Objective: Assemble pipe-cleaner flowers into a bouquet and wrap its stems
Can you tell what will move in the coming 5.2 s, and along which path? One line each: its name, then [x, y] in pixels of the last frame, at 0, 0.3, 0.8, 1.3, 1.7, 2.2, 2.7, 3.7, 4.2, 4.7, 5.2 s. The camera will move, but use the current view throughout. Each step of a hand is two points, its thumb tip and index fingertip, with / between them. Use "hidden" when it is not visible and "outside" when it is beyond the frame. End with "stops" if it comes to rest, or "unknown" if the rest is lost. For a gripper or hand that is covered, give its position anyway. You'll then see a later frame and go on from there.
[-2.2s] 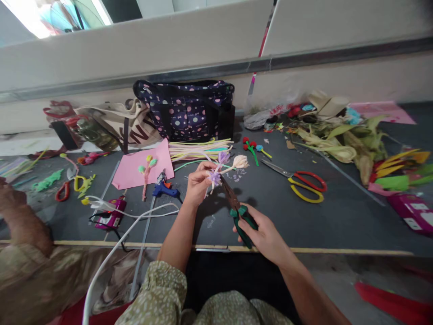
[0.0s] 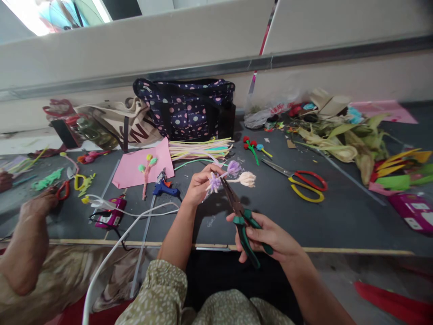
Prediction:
purple and peach pipe-cleaner bouquet: [224, 178] [224, 178] [223, 175] [223, 176] [224, 177] [224, 177] [219, 167] [200, 156] [205, 158] stops
green-handled pliers: [240, 213] [240, 214] [238, 211] [238, 211] [239, 212] [241, 209] [243, 208] [232, 198] [229, 198] stops
left hand: [215, 182]/[218, 184] [215, 182]/[218, 185] [214, 181]/[217, 182] [214, 182]/[217, 184] [214, 181]/[217, 184] [214, 181]/[217, 183] [212, 177]/[213, 177] [202, 166]/[201, 165] [205, 168]/[204, 166] stops
right hand: [244, 229]/[230, 220] [243, 228]/[229, 219] [238, 222]/[229, 211] [238, 224]/[231, 212] [240, 225]/[231, 211] [244, 219]/[237, 204] [245, 218]/[239, 206] [235, 210]/[224, 202] [232, 211]/[221, 204] stops

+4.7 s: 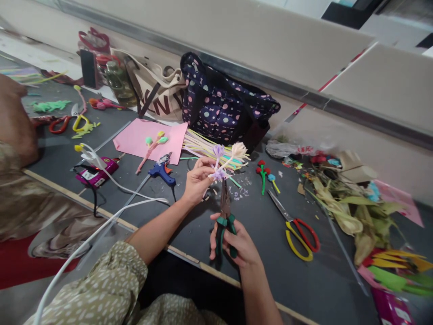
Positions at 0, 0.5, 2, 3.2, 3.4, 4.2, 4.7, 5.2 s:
purple and peach pipe-cleaner bouquet: [221, 165] [219, 166] [218, 168] [219, 166] [218, 167] [210, 158] stops
right hand: [224, 232]/[212, 219] [225, 232]/[213, 217] [226, 231]/[214, 217] [224, 224]/[215, 209] [224, 222]/[216, 209] [223, 228]/[213, 213] stops

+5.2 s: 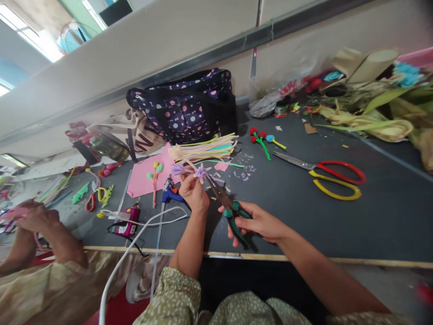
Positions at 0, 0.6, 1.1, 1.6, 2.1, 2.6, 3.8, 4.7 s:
purple and peach pipe-cleaner bouquet: [189, 168] [190, 170] [193, 170] [196, 164] [203, 163] stops
left hand: [203, 176]/[199, 174] [204, 175]/[200, 174] [204, 175]/[202, 174] [202, 173]/[200, 172] [207, 175]/[206, 171] stops
right hand: [233, 220]/[221, 210] [233, 218]/[221, 209] [233, 214]/[223, 205] [233, 209]/[228, 199] [232, 215]/[227, 204] [233, 217]/[227, 205] [236, 220]/[227, 211] [234, 218]/[227, 206]

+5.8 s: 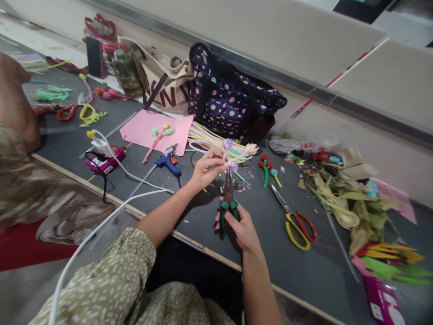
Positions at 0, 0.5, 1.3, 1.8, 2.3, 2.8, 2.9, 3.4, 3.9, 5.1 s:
right hand: [225, 212]/[222, 199] [232, 220]/[220, 208] [228, 218]/[219, 203] [226, 212]/[223, 200] [227, 212]/[223, 199] [227, 212]/[223, 201] stops

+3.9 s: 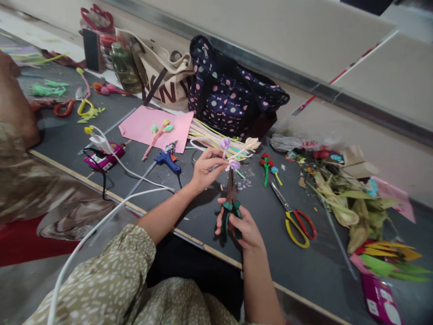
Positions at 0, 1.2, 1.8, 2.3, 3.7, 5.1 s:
green-handled pliers: [231, 201] [232, 201] [235, 206] [233, 202] [237, 208] [226, 200]
right hand: [229, 215]/[220, 201] [228, 213]/[221, 198] [236, 220]/[222, 207] [230, 217]/[221, 202] [237, 221]/[224, 208] [224, 212]/[220, 198]

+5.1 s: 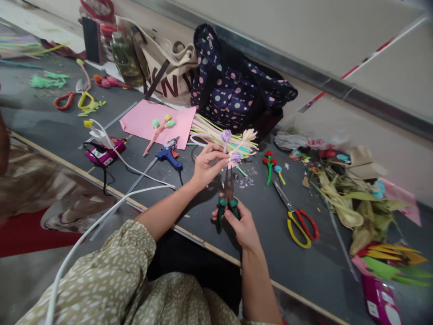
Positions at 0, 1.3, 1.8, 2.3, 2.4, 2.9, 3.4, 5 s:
purple and peach pipe-cleaner bouquet: [233, 150] [234, 152] [236, 154] [235, 153] [235, 153] [235, 153] [234, 153] [227, 142]
green-handled pliers: [228, 199] [231, 198] [231, 196] [233, 199] [234, 200] [236, 203] [234, 202] [238, 196]
left hand: [230, 162]/[231, 159] [232, 164]/[233, 161] [233, 165]/[235, 163] [233, 166]/[233, 163] [233, 165]/[233, 162] [233, 166]/[234, 162] [232, 165]/[233, 161] [224, 155]/[223, 152]
right hand: [225, 210]/[221, 197] [227, 209]/[223, 196] [227, 208]/[224, 195] [229, 211]/[223, 198] [230, 213]/[222, 200] [236, 218]/[224, 204] [232, 216]/[223, 200] [238, 210]/[230, 193]

